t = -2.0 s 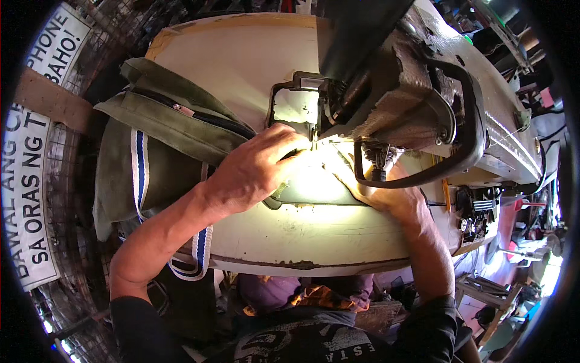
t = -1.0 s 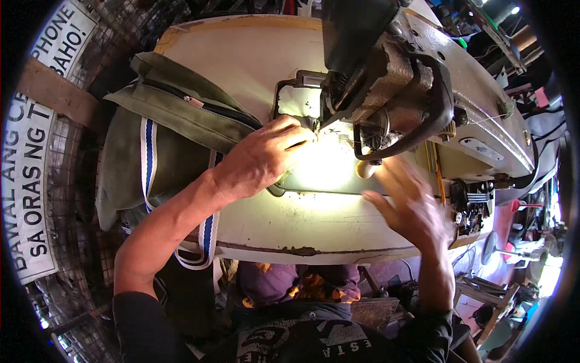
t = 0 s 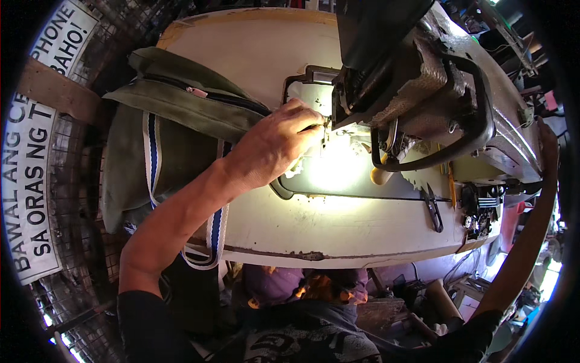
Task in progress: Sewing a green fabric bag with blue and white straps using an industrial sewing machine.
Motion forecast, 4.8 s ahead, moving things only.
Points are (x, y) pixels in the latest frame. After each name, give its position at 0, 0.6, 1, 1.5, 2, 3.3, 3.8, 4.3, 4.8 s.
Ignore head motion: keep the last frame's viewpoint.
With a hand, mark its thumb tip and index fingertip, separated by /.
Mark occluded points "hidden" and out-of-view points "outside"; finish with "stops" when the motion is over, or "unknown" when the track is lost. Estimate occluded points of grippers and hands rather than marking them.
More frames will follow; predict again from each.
green fabric bag with blue and white straps: (183, 142) (184, 144) (185, 146) (183, 144) (193, 167) (233, 214) (240, 212) (242, 215) (235, 215)
left hand: (309, 149)/(317, 137) (308, 145)/(318, 132) (309, 145)/(322, 131) (308, 149)/(320, 134) (312, 163)/(312, 153) (307, 165)/(327, 156) (309, 159)/(328, 148) (311, 163)/(330, 150) (309, 160)/(323, 148)
right hand: (544, 133)/(540, 113) (544, 173)/(546, 162) (543, 174)/(547, 163) (537, 172)/(542, 161) (475, 193)/(487, 186) (347, 172)/(337, 157) (347, 176)/(339, 169) (341, 175)/(338, 169) (336, 176)/(335, 164)

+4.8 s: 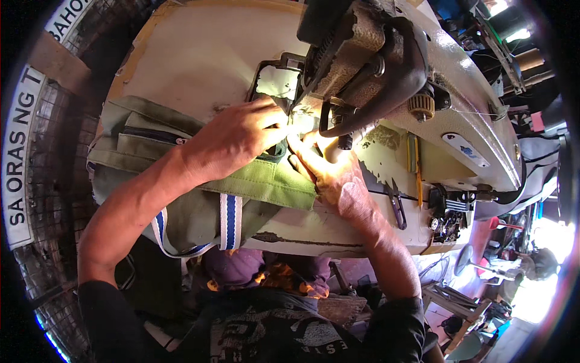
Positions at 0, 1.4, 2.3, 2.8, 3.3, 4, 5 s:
green fabric bag with blue and white straps: (198, 189) (204, 185) (208, 183) (199, 182) (237, 215) (251, 210) (249, 208)
left hand: (273, 141)/(288, 130) (274, 123)/(279, 122) (274, 122)/(279, 120) (277, 116)/(281, 114) (280, 137)/(285, 130) (276, 142)/(286, 133) (269, 150)/(287, 135)
right hand: (300, 161)/(300, 150) (520, 129)/(515, 131) (520, 153)/(521, 144) (279, 148)/(306, 144) (312, 142)/(317, 138) (319, 152)/(314, 147) (321, 163)/(316, 159)

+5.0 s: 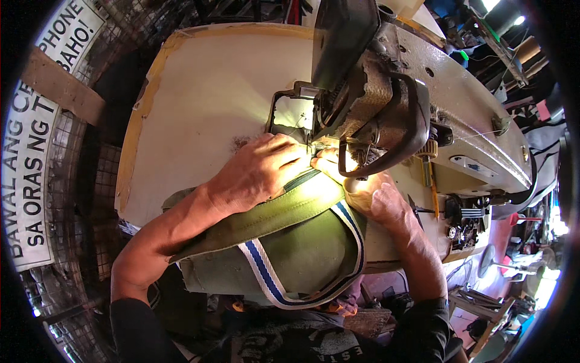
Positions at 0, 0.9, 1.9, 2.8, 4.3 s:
green fabric bag with blue and white straps: (274, 234) (275, 239) (276, 236) (278, 231) (276, 222)
black sewing machine handwheel: (531, 180) (531, 180) (531, 180) (530, 165) (532, 170)
left hand: (290, 179)/(306, 164) (289, 183)/(307, 159) (299, 170)/(308, 154) (300, 166)/(306, 153) (295, 165)/(307, 145)
right hand: (339, 186)/(335, 182) (343, 180)/(336, 174) (349, 176)/(341, 170) (527, 132)/(525, 118) (529, 146)/(528, 127)

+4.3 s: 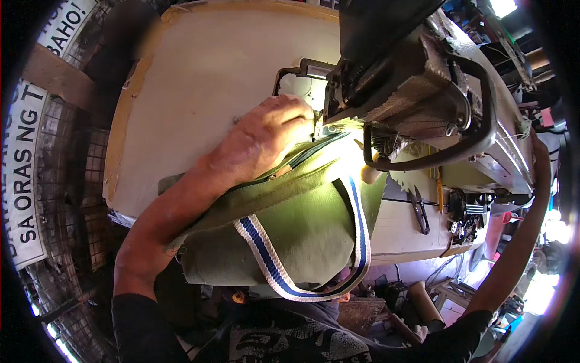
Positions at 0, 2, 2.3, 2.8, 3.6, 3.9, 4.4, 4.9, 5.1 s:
green fabric bag with blue and white straps: (276, 211) (280, 208) (280, 207) (285, 206) (274, 215) (231, 196) (159, 158) (179, 146) (182, 122)
black sewing machine handwheel: (533, 172) (535, 176) (531, 178) (524, 178) (532, 187) stops
left hand: (298, 149)/(312, 127) (301, 133)/(315, 125) (303, 134)/(316, 126) (299, 137)/(308, 126) (330, 181)/(322, 128) (279, 152)/(302, 112) (241, 129)/(268, 100) (308, 161)/(308, 141) (300, 150)/(309, 139)
right hand: (531, 149)/(531, 130) (535, 180)/(531, 172) (521, 197)/(515, 189) (507, 193)/(500, 193) (345, 136)/(352, 133) (327, 160)/(327, 160) (334, 176)/(338, 161) (332, 153)/(331, 138) (328, 155)/(332, 147)

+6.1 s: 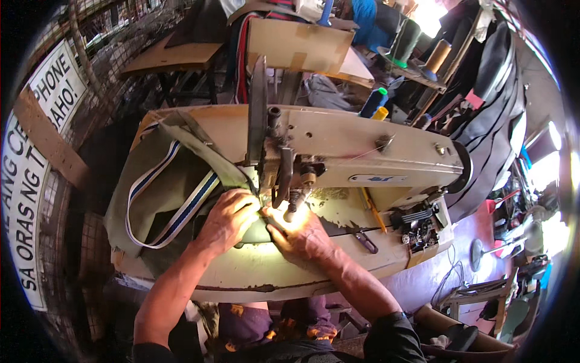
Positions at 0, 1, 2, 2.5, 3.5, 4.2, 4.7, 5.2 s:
green fabric bag with blue and white straps: (179, 192) (174, 195) (174, 193) (173, 192) (172, 187) (164, 195) stops
black sewing machine handwheel: (462, 167) (462, 167) (462, 167) (462, 167) (477, 165) (466, 166) (464, 159) (464, 165)
left hand: (252, 218)/(259, 209) (255, 215)/(260, 207) (255, 215)/(263, 207) (253, 213)/(262, 204) (250, 202)/(259, 192) (246, 221)/(252, 207) (249, 219)/(255, 200) (249, 221)/(256, 201)
right hand: (275, 227)/(269, 211) (278, 226)/(269, 213) (275, 226)/(275, 205) (279, 229)/(292, 205) (466, 195)/(465, 187) (480, 158)/(483, 149) (463, 142)/(462, 137) (457, 193)/(459, 188)

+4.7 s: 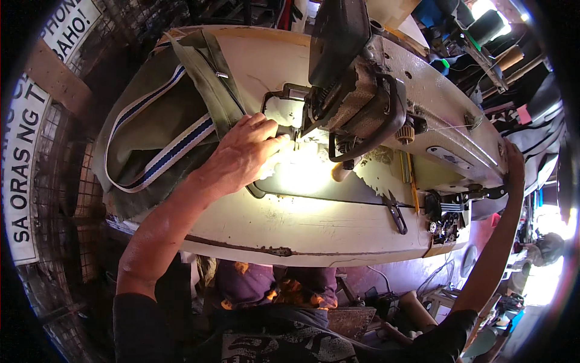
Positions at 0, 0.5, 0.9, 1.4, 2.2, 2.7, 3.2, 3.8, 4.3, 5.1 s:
green fabric bag with blue and white straps: (170, 120) (172, 118) (174, 118) (168, 119) (169, 121) (169, 120) (171, 120) (179, 136) (179, 145) (189, 148)
black thread snips: (396, 213) (396, 213) (396, 213) (396, 213) (396, 213) (396, 213) (396, 213) (396, 213) (396, 213) (347, 207)
black sewing machine handwheel: (507, 169) (508, 176) (508, 176) (508, 176) (508, 176) (505, 166) (506, 168) (501, 168) (509, 186) (509, 186)
left hand: (275, 162)/(287, 141) (274, 164)/(288, 143) (278, 159)/(286, 141) (279, 159)/(286, 142) (275, 157)/(286, 140) (275, 153)/(286, 140) (291, 149)/(292, 131) (287, 200)/(288, 183) (300, 186)/(292, 183) (305, 166)/(301, 168)
right hand: (507, 150)/(506, 145) (486, 197)/(488, 193) (434, 212)/(447, 202) (436, 211)/(449, 201) (519, 175)/(526, 163) (505, 129)/(499, 134) (506, 151)/(505, 146) (503, 146)/(503, 137) (446, 207)/(457, 194) (343, 215)/(351, 198)

